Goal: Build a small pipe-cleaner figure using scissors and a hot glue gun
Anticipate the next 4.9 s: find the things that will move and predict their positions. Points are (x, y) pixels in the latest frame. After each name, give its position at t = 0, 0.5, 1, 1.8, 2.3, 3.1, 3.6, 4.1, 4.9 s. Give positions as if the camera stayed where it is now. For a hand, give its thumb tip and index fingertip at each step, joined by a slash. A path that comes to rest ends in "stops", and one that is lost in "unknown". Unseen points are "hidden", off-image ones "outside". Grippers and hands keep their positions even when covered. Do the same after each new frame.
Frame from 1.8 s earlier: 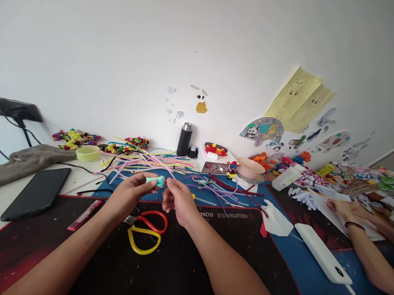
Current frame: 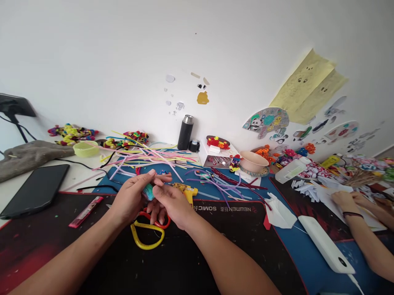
mint-green and blue pipe-cleaner piece: (149, 192) (154, 199) (157, 200) (162, 196) (163, 194) (164, 195) (163, 197) (164, 196) (162, 189)
left hand: (158, 169)/(160, 184) (167, 183)/(174, 189) (168, 195)/(175, 191) (175, 182)/(183, 179) (173, 181)/(178, 166) (176, 182)/(187, 173) (174, 184)/(186, 179) (173, 182)/(182, 172) (179, 187)/(181, 183)
right hand: (153, 185)/(147, 193) (134, 209)/(141, 199) (138, 211)/(138, 202) (151, 199)/(152, 192) (153, 197)/(154, 195) (153, 198)/(153, 193) (150, 199)/(150, 192) (151, 199)/(149, 194) (154, 197)/(149, 194)

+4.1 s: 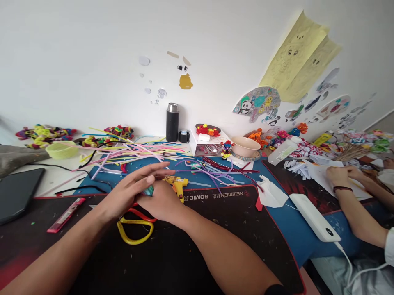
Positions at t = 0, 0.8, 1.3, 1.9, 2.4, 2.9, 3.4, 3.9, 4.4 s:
mint-green and blue pipe-cleaner piece: (149, 190) (145, 184) (144, 187) (144, 189) (142, 186) (110, 168) (127, 165) (145, 174) (144, 178)
left hand: (155, 176)/(167, 164) (160, 180)/(166, 175) (158, 180)/(170, 186) (152, 177)/(162, 187) (142, 179)/(158, 177) (111, 147)/(116, 159) (143, 168)/(140, 151) unknown
right hand: (135, 196)/(133, 191) (138, 193)/(134, 190) (133, 197)/(128, 186) (120, 204)/(134, 197) (120, 195)/(134, 202) (127, 185)/(135, 189) (142, 171)/(147, 175) (138, 177)/(144, 169) (142, 171)/(148, 172)

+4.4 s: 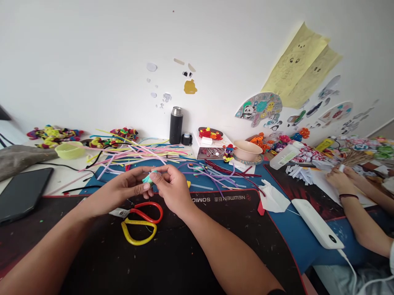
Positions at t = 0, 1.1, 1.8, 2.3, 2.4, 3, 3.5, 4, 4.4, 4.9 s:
left hand: (154, 186)/(160, 175) (151, 186)/(151, 182) (152, 186)/(149, 181) (151, 186)/(149, 181) (151, 186)/(149, 182) (156, 183)/(150, 177) (157, 183)/(154, 173) (151, 172)/(148, 171) (152, 174)/(148, 174) (155, 176)/(149, 171)
right hand: (148, 173)/(153, 174) (141, 179)/(148, 173) (144, 178)/(149, 171) (145, 178)/(150, 174) (144, 178)/(150, 175) (148, 174)/(151, 169) (155, 167)/(156, 173) (155, 166)/(156, 169) (151, 170)/(155, 175) (156, 165)/(156, 171)

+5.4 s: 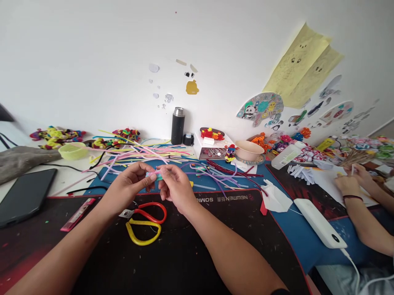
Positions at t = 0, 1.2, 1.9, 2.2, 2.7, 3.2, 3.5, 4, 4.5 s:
mint-green and blue pipe-cleaner piece: (156, 175) (154, 179) (150, 176) (153, 178) (151, 182) (144, 179) (146, 179) (153, 175) (153, 173)
left hand: (159, 174)/(155, 175) (162, 183)/(160, 169) (161, 180)/(159, 180) (161, 183)/(162, 179) (156, 185)/(157, 185) (159, 178)/(157, 179) (152, 184)/(160, 171) (160, 185)/(161, 170) (157, 178)/(153, 173)
right hand: (160, 166)/(158, 171) (153, 174)/(155, 175) (150, 176)/(153, 170) (147, 180)/(151, 173) (146, 184)/(145, 183) (150, 177)/(150, 172) (142, 186)/(147, 173) (156, 170)/(153, 171) (157, 168)/(155, 171)

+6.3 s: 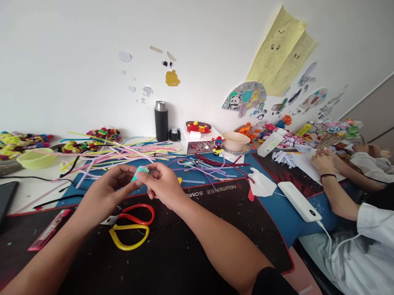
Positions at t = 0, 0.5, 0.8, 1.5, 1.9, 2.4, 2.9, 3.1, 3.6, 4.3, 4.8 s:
mint-green and blue pipe-cleaner piece: (140, 174) (136, 171) (136, 171) (138, 172) (137, 173) (139, 174) (130, 170) (127, 170) (127, 170) (117, 166) (136, 172)
dark red pipe cleaner: hidden hidden (217, 166) (215, 166) (214, 163) (215, 162) (197, 172) (185, 184) (177, 225) (158, 221) (170, 199)
left hand: (144, 180)/(139, 172) (143, 178)/(137, 171) (143, 176)/(134, 171) (144, 176)/(135, 172) (145, 178)/(136, 173) (147, 179)/(138, 174) (132, 174)/(128, 172) (130, 172)/(126, 171) (131, 173)/(128, 173) (119, 165)/(123, 167) (139, 173)/(140, 175)
right hand: (135, 173)/(144, 172) (139, 167)/(146, 169) (176, 155)/(180, 160) (204, 161)/(207, 156) (204, 160)/(206, 155) (205, 155)/(205, 156) (180, 159)/(181, 160) (165, 166)/(168, 167) (142, 183)/(150, 185) (121, 182)/(132, 185) (139, 167)/(146, 169)

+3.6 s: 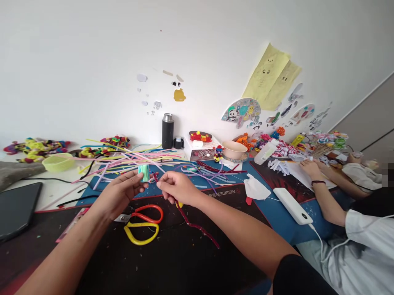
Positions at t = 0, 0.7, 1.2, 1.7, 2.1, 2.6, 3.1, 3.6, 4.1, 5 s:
mint-green and blue pipe-cleaner piece: (143, 173) (135, 169) (150, 175) (151, 176) (151, 177) (148, 177) (148, 177) (137, 171) (125, 166) (117, 165)
dark red pipe cleaner: (186, 220) (171, 215) (180, 197) (178, 196) (178, 196) (177, 199) (178, 208) (168, 188) (163, 182) (152, 181)
left hand: (148, 175)/(143, 175) (137, 168)/(139, 171) (153, 176)/(153, 178) (153, 177)/(154, 180) (156, 178)/(155, 184) (154, 178)/(152, 182) (151, 177)/(151, 176) (141, 171)/(140, 171) (129, 162)/(130, 161) (121, 161)/(123, 161)
right hand: (154, 185)/(160, 187) (138, 183)/(145, 186) (153, 171)/(157, 173) (151, 175)/(155, 173) (153, 173)/(156, 174) (152, 174)/(154, 176) (151, 182)/(148, 182) (146, 184)/(145, 188) (150, 179)/(149, 185) (147, 185)/(146, 193)

